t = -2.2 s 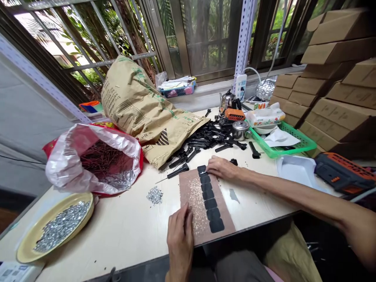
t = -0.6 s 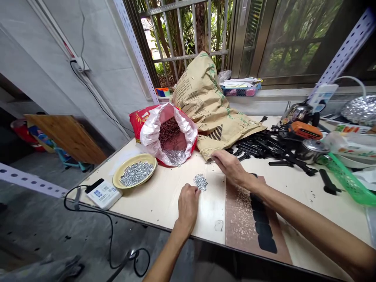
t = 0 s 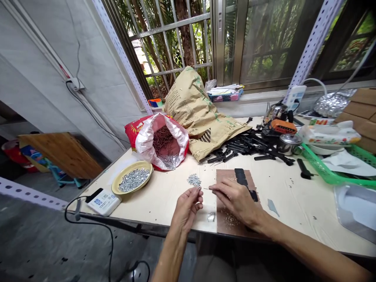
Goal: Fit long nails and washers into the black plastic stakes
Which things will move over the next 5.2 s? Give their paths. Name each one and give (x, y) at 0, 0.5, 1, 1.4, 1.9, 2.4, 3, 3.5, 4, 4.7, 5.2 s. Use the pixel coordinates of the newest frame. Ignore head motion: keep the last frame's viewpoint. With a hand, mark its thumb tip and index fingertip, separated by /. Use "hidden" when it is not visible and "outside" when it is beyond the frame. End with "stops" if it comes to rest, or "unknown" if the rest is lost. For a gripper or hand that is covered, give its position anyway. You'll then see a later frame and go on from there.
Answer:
black plastic stake with nail: (234, 192) (241, 199) (245, 205) (249, 209) (253, 204) (254, 210) (255, 211) (269, 180) (271, 177) (271, 189) hidden
small silver washer: (200, 188) (207, 195) (209, 198) (214, 201) (219, 202) (219, 203) (222, 204) hidden hidden hidden hidden
left hand: (200, 189)/(201, 190) (207, 195)/(207, 196) (209, 200)/(210, 198) (215, 200)/(215, 201) (221, 202)/(220, 206) (221, 203)/(222, 207) (224, 204)/(224, 208) (229, 202)/(227, 191) (229, 202)/(230, 189) (228, 204)/(233, 190) (225, 207)/(231, 192)
right hand: (216, 191)/(210, 189) (219, 198)/(214, 197) (222, 202)/(219, 204) (227, 204)/(226, 208) (231, 205)/(230, 206) (230, 205)/(233, 210) (232, 207)/(233, 209) (251, 177)/(247, 177) (254, 187)/(254, 190) (254, 192)/(252, 197) unknown

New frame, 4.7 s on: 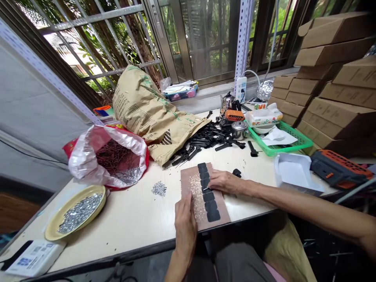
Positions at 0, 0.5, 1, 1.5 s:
left hand: (190, 207)/(192, 192) (187, 211)/(191, 195) (140, 207)/(144, 200) (147, 198)/(152, 197)

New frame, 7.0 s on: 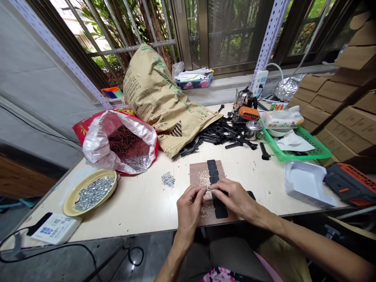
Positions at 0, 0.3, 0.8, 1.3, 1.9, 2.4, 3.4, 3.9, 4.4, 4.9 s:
black plastic stake with nail: (234, 193) (238, 194) (236, 191) (238, 192) (235, 192) (239, 192) (240, 197) stops
left hand: (206, 190)/(208, 189) (208, 191)/(210, 192) (208, 188)/(209, 193) (208, 187)/(210, 198) (210, 184)/(211, 192) (210, 185)/(210, 192) (213, 187)/(210, 198) (207, 184)/(209, 194) (207, 183)/(208, 194) (210, 187)/(211, 199)
right hand: (214, 191)/(209, 191) (215, 191)/(214, 193) (215, 190)/(211, 190) (216, 191)/(214, 192) (217, 188)/(214, 188) (218, 189)/(215, 190) (221, 193)/(217, 191) (222, 191)/(217, 189) (219, 191)/(213, 190) (218, 190)/(215, 192)

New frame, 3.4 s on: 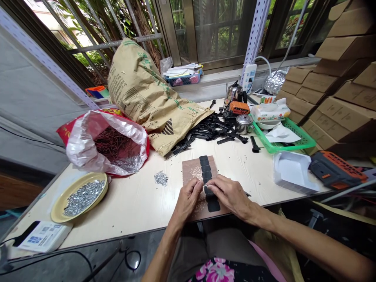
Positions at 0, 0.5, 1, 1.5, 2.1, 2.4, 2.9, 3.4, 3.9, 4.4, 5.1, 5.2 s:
left hand: (203, 183)/(201, 193) (197, 180)/(199, 190) (197, 179)/(199, 190) (200, 183)/(202, 195) (201, 185)/(202, 193) (200, 185)/(200, 196) (201, 186)/(203, 194) (199, 187)/(200, 197) (201, 187)/(199, 198) (199, 186)/(199, 197) (191, 185)/(196, 184) (190, 187)/(193, 185)

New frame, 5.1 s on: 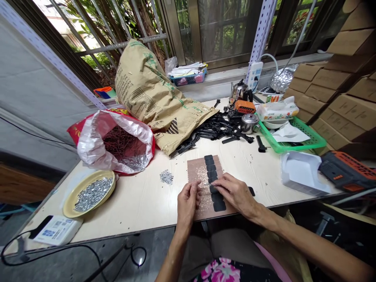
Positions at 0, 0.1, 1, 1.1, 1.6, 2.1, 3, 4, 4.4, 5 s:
black plastic stake with nail: (234, 188) (235, 183) (227, 166) (229, 149) (234, 169) (301, 173) hidden hidden hidden hidden
black plastic stake with nail: (185, 149) (185, 149) (185, 149) (185, 149) (185, 149) (185, 149) (180, 152) (196, 181) (201, 184) (207, 188)
small silver washer: hidden hidden hidden hidden hidden hidden hidden (162, 187) (167, 188) (172, 188)
left hand: (197, 184)/(201, 183) (195, 186)/(198, 184) (196, 192)/(199, 188) (197, 192)/(199, 188) (197, 191)/(199, 188) (196, 193)/(199, 190) (155, 189)/(159, 186) (162, 186)/(164, 188) (168, 187)/(168, 187) (172, 190)/(174, 187)
right hand: (218, 186)/(211, 185) (219, 182)/(214, 181) (215, 173)/(214, 176) (215, 164)/(215, 168) (219, 175)/(218, 178) (262, 194)/(266, 198) (174, 157)/(173, 158) (176, 186)/(169, 185) (178, 188)/(175, 187) (183, 189)/(180, 190)

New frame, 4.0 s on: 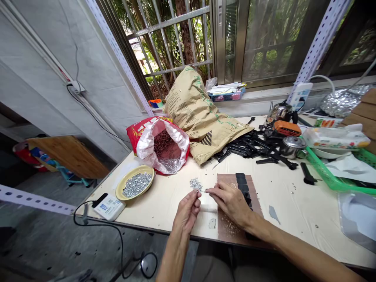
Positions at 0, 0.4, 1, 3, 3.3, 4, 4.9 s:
black plastic stake with nail: (231, 195) (238, 199) (244, 205) (268, 195) (268, 196) (269, 198) hidden
small silver washer: (198, 191) (204, 194) (209, 195) hidden hidden hidden hidden
left hand: (199, 190)/(199, 193) (205, 194)/(204, 194) (210, 197)/(210, 195) (233, 208)/(232, 198) (230, 205)/(228, 196) (233, 205)/(231, 197) (229, 208)/(230, 200)
right hand: (212, 195)/(206, 192) (216, 197)/(211, 195) (220, 199)/(217, 199) (248, 187)/(248, 189) unknown

